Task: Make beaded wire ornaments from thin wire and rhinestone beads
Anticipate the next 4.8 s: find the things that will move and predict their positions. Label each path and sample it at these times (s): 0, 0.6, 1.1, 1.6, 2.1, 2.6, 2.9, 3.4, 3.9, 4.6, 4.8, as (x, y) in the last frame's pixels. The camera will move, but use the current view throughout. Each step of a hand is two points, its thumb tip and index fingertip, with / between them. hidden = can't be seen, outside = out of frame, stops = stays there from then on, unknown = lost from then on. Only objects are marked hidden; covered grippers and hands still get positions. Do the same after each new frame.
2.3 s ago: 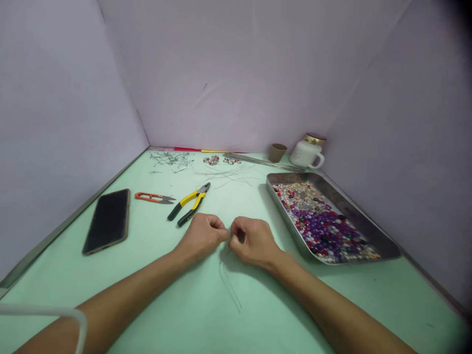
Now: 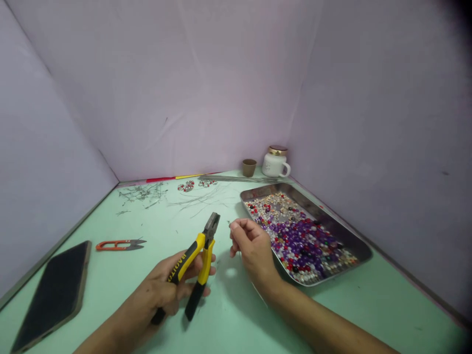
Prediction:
yellow and black pliers: (196, 258) (190, 254) (191, 264) (193, 261) (195, 260) (182, 248) (175, 242) (167, 251) stops
thin wire ornament piece: (231, 226) (229, 239) (225, 242) (222, 241) (223, 238) (221, 238) (209, 252) (197, 274) (199, 281) (203, 270) (203, 269)
left hand: (177, 306)/(198, 271) (161, 300)/(182, 278) (157, 305)/(188, 287) (165, 304)/(204, 265) (176, 301)/(209, 263) unknown
right hand: (231, 223)/(232, 231) (229, 238)/(232, 241) (228, 244)/(230, 245) (225, 243)/(229, 242) (225, 239)/(231, 238) (221, 235)/(223, 239) (209, 248)/(212, 256) (197, 271)/(201, 281) (204, 282)/(201, 285) (222, 258)/(218, 262) (212, 268)/(210, 270)

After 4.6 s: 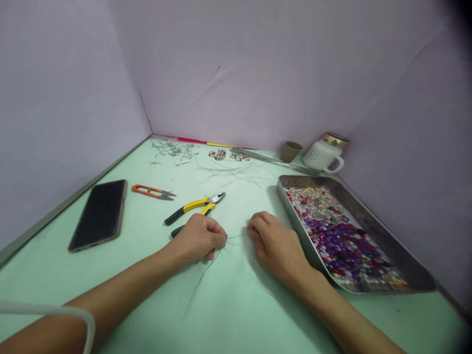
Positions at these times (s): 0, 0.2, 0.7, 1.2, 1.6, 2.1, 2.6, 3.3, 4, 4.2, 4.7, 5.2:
thin wire ornament piece: (231, 237) (232, 237) (234, 238) (235, 237) (235, 237) (237, 234) (237, 233) (242, 248) (238, 243) (237, 240) (233, 241) (232, 236)
left hand: (224, 242)/(224, 245) (225, 242)/(225, 244) (234, 246)/(234, 243) (232, 241)/(232, 243) (233, 241)/(231, 245) (237, 237)/(231, 236) (234, 234)/(232, 238) (240, 249)/(238, 264) (236, 252)/(235, 262) (233, 253)/(231, 260) (234, 245)/(232, 249) (233, 242)/(231, 244)
right hand: (252, 232)/(247, 234) (242, 238)/(239, 239) (237, 239)/(235, 242) (235, 238)/(238, 241) (235, 238)/(240, 245) (242, 231)/(236, 233) (237, 233)/(238, 236) (239, 242)/(225, 236) (238, 232)/(235, 242) (240, 229)/(238, 242) (239, 231)/(236, 239) (232, 243)/(233, 237)

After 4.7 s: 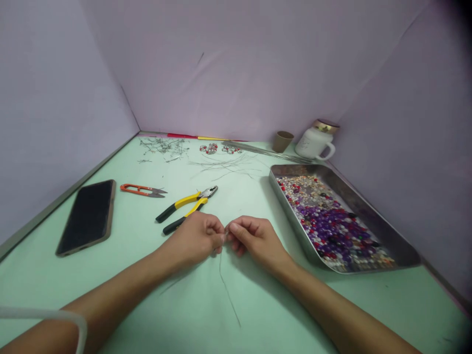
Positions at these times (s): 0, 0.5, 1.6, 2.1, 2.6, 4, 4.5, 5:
left hand: (226, 238)/(224, 242) (225, 234)/(223, 237) (225, 229)/(224, 236) (224, 229)/(222, 233) (219, 238)/(222, 239) (220, 242)/(221, 246) (216, 243)/(215, 255) (214, 241)/(216, 247)
right hand: (230, 223)/(228, 232) (223, 236)/(225, 230) (236, 234)/(224, 236) (233, 233)/(223, 231) (235, 228)/(234, 233) (230, 240)/(227, 247) (231, 244)/(227, 250) (227, 239)/(226, 243)

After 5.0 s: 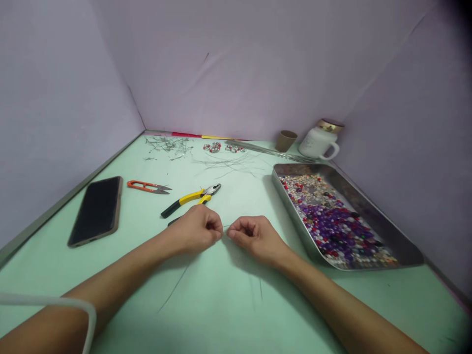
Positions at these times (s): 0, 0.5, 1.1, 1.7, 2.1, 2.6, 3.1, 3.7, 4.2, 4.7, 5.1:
left hand: (217, 236)/(219, 241) (220, 227)/(219, 231) (226, 224)/(226, 228) (229, 222)/(227, 227) (226, 226)/(231, 222) (225, 231)/(232, 240) (220, 228)/(225, 240) (220, 232)/(224, 239) (217, 234)/(222, 242) (221, 231)/(233, 222) (228, 223)/(229, 222)
right hand: (230, 235)/(228, 238) (230, 232)/(233, 237) (231, 229)/(231, 232) (232, 226)/(234, 231) (235, 223)/(237, 230) (234, 232)/(238, 236) (234, 237)/(234, 240) (233, 245)/(235, 249) (232, 249)/(236, 252) (231, 243)/(224, 247) (236, 234)/(225, 224)

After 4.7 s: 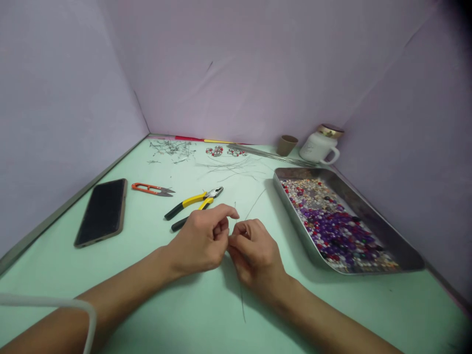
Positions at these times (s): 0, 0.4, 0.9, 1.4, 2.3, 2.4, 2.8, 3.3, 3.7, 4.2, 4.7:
thin wire ornament piece: (231, 236) (232, 228) (232, 222) (234, 224) (233, 229) stops
left hand: (224, 234)/(236, 225) (231, 226)/(232, 225) (223, 219)/(224, 221) (232, 227)/(233, 236) (233, 231)/(229, 234) (231, 231)/(227, 234) (232, 232)/(229, 235) (235, 232)/(231, 232) (227, 229)/(226, 237) (229, 222)/(231, 232) (230, 231)/(227, 238)
right hand: (234, 246)/(227, 250) (239, 237)/(228, 227) (248, 219)/(247, 211) (233, 227)/(235, 225) (239, 234)/(233, 235) (239, 234)/(233, 235) (237, 234)/(234, 234) (236, 234)/(234, 236) (233, 234)/(230, 236) (234, 232)/(233, 237) (235, 230)/(235, 236)

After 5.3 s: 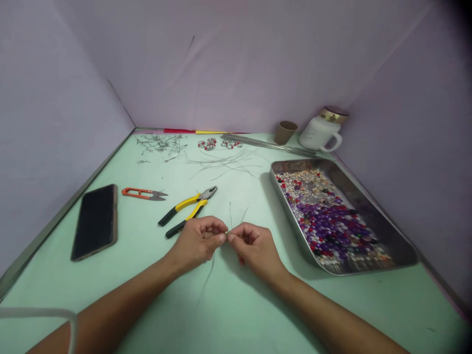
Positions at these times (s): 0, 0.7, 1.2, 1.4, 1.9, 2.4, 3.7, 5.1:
thin wire ornament piece: (227, 234) (227, 235) (228, 230) (225, 232) (225, 231) (226, 231) (227, 228) (215, 239)
left hand: (227, 237)/(226, 238) (222, 237)/(223, 244) (226, 229)/(225, 231) (224, 230)/(223, 232) (222, 230)/(224, 231) (226, 233)/(225, 234) (220, 229)/(222, 230) (217, 223)/(218, 222)
right hand: (228, 236)/(230, 240) (228, 238)/(228, 244) (229, 233)/(227, 235) (228, 237)/(225, 235) (230, 233)/(228, 236) (228, 233)/(227, 236) (237, 213)/(242, 213) (221, 247)/(218, 245)

